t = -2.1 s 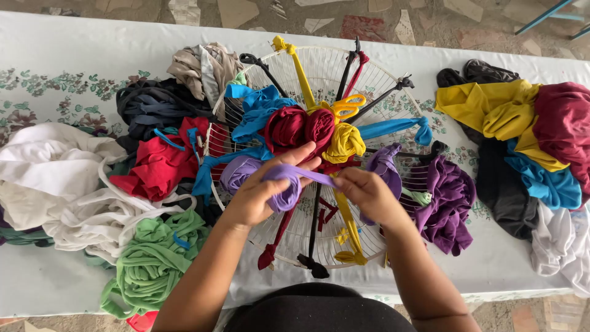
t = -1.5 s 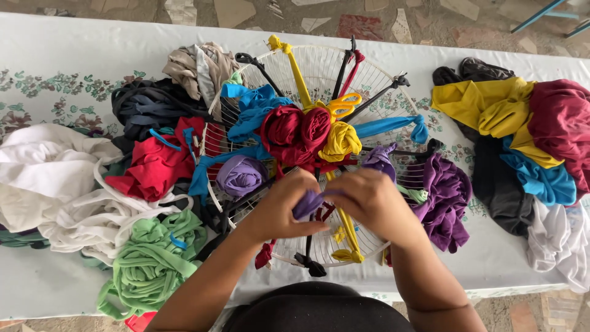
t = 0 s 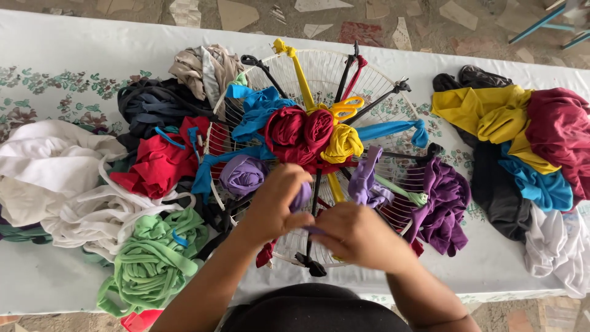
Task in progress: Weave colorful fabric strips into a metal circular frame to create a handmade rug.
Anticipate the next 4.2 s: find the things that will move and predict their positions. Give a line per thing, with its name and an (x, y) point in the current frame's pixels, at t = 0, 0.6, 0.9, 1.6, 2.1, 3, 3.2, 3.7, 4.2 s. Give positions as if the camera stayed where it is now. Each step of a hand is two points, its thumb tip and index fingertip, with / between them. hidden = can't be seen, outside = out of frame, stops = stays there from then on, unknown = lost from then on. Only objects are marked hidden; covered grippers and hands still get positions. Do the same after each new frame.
lavender fabric strip wound into a ball: (300, 196) (265, 185) (302, 194) (198, 167) (304, 188) (270, 167) (301, 180) (320, 199) (304, 179)
left hand: (319, 221)/(310, 179) (249, 171)/(261, 151) (322, 228)/(312, 174) (178, 154)/(198, 141) (312, 186)/(309, 164) (275, 157)/(273, 141) (320, 199)/(309, 161) (328, 214)/(330, 171) (320, 188)/(305, 152)
right hand: (314, 243)/(318, 234) (318, 206)/(319, 205) (323, 237)/(331, 230) (461, 146)/(462, 147) (314, 215)/(316, 175) (307, 236)/(317, 234) (348, 229)/(352, 228) (345, 176)/(349, 172) (311, 254)/(321, 247)

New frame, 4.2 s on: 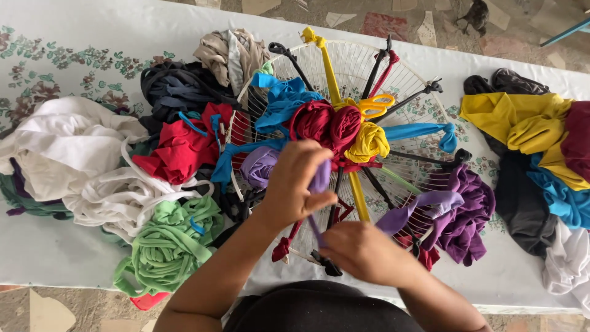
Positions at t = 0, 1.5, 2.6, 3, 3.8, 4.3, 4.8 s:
lavender fabric strip wound into a ball: (320, 178) (294, 186) (303, 190) (292, 169) (296, 184) (333, 215) (317, 207)
yellow-handled scissors: (372, 106) (372, 106) (372, 106) (372, 106) (372, 106) (372, 106) (360, 103)
left hand: (337, 189)/(323, 150) (297, 183)/(312, 155) (303, 197)/(320, 152) (284, 161)/(287, 135) (303, 185)/(296, 157) (349, 238)/(348, 222) (325, 217)/(328, 205)
right hand: (323, 255)/(333, 248) (358, 166)/(362, 167) (361, 169)/(359, 163) (324, 208)/(322, 184) (349, 216)/(347, 206) (353, 231)/(358, 222) (366, 112)/(363, 95)

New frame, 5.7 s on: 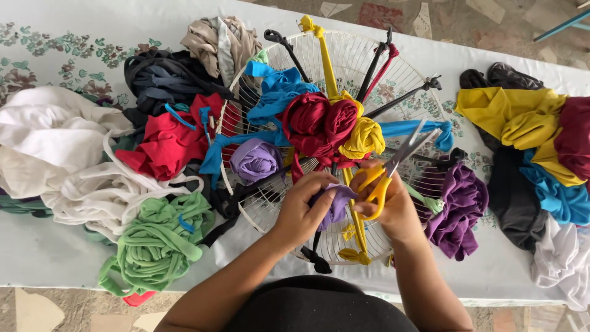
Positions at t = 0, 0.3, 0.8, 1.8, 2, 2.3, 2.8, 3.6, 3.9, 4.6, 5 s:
lavender fabric strip wound into a ball: (332, 204) (331, 204) (335, 203) (331, 208) (329, 210) (328, 207) (326, 201) (322, 204) (311, 200) (324, 206) (323, 198)
yellow-handled scissors: (384, 176) (394, 173) (390, 174) (386, 171) (390, 170) (384, 184) (400, 167) (389, 164) (359, 197) (393, 168) (381, 170)
left hand: (334, 193)/(336, 190) (336, 203)/(336, 197) (337, 195)/(339, 186) (332, 211)/(332, 209) (335, 213)/(332, 210) (337, 207)/(329, 204) (326, 208)/(338, 193) (331, 197)/(337, 185) (318, 188)/(321, 167) (335, 202)/(341, 183) (336, 199)/(338, 175)
right hand: (357, 210)/(365, 165) (360, 194)/(373, 164) (356, 201)/(364, 166) (351, 199)/(357, 165) (351, 194)/(363, 163) (340, 207)/(356, 171) (354, 184)/(374, 161) (347, 178)/(364, 152) (343, 219)/(346, 185) (355, 183)/(374, 158) (343, 187)/(365, 159)

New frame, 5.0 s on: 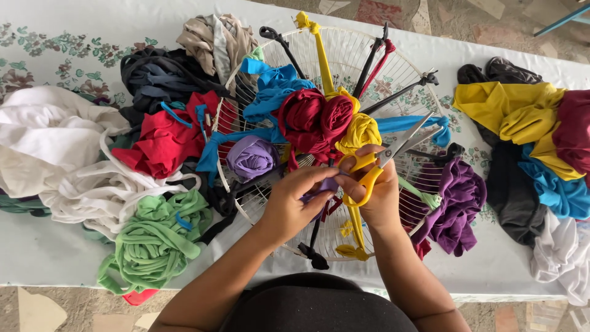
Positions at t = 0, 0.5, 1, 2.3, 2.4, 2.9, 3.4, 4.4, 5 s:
lavender fabric strip wound into a ball: (319, 194) (319, 202) (310, 197) (312, 194) (312, 193) (312, 195) (316, 198) (318, 205) (318, 215)
yellow-handled scissors: (376, 164) (380, 161) (348, 210) (346, 211) (346, 210) (349, 212) (352, 210) (371, 213) (377, 211)
left hand: (332, 195)/(334, 170) (328, 192)/(335, 177) (319, 180)/(321, 161) (323, 186)/(331, 160) (322, 187)/(330, 160) (324, 192)/(334, 165) (328, 192)/(337, 165) (331, 208)/(343, 178) (331, 222)/(349, 194)
right hand: (339, 183)/(360, 154) (345, 179)/(363, 151) (332, 227)/(341, 192) (335, 235)/(342, 205) (335, 235)/(341, 205) (339, 237)/(345, 206) (342, 238)/(347, 205) (368, 242)/(362, 206) (385, 243)/(369, 209)

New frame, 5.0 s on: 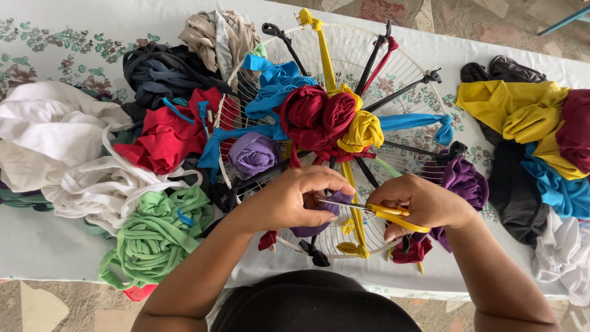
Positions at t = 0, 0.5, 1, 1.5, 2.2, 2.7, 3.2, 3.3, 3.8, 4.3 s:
lavender fabric strip wound into a ball: (318, 214) (319, 220) (319, 223) (320, 226) (303, 208) (303, 206) (303, 206) (307, 207) (303, 199) (297, 190)
yellow-handled scissors: (377, 210) (378, 211) (380, 212) (381, 215) (370, 207) (379, 233) (362, 226) (363, 227) (392, 204) (376, 183)
small lavender fabric scrap: hidden hidden hidden hidden hidden (190, 63) (223, 82) stops
left hand: (331, 221)/(349, 194) (334, 233)/(358, 203) (332, 235)/(360, 209) (334, 238)/(363, 209) (316, 218)/(334, 186) (188, 66)/(170, 42) (320, 230)/(309, 190) (312, 233)/(316, 187) (309, 206)/(314, 192) (294, 216)/(298, 169)
right hand: (385, 242)/(369, 209) (391, 245)/(371, 212) (393, 246)/(372, 215) (395, 248)/(372, 218) (366, 235)/(357, 210) (363, 249)/(366, 221) (349, 241)/(353, 218) (349, 241)/(354, 218) (363, 218)/(386, 178) (368, 212)/(366, 171)

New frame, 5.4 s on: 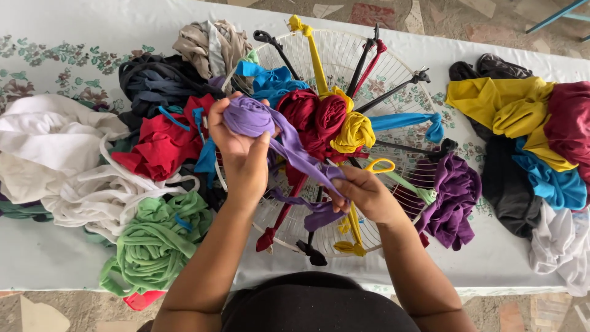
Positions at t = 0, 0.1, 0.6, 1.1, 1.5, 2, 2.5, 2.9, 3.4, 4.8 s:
lavender fabric strip wound into a ball: (248, 118) (249, 121) (309, 138) (271, 122) (322, 175) (269, 146) (329, 202) (316, 198) (312, 201) (322, 228)
left hand: (266, 133)/(224, 102) (266, 138)/(227, 101) (313, 158)/(290, 107) (265, 139)/(254, 100) (339, 201)/(338, 160) (260, 146)/(274, 107) (340, 235)/(346, 187) (312, 212)/(336, 185) (305, 216)/(326, 184) (333, 241)/(333, 218)
right hand: (338, 182)/(333, 189) (349, 170)/(339, 175) (364, 182)/(361, 131) (305, 196)/(298, 188) (370, 180)/(366, 179) (325, 179)/(321, 166) (364, 190)/(356, 203) (382, 178)/(348, 174) (365, 226)/(358, 182) (325, 255)/(334, 197)

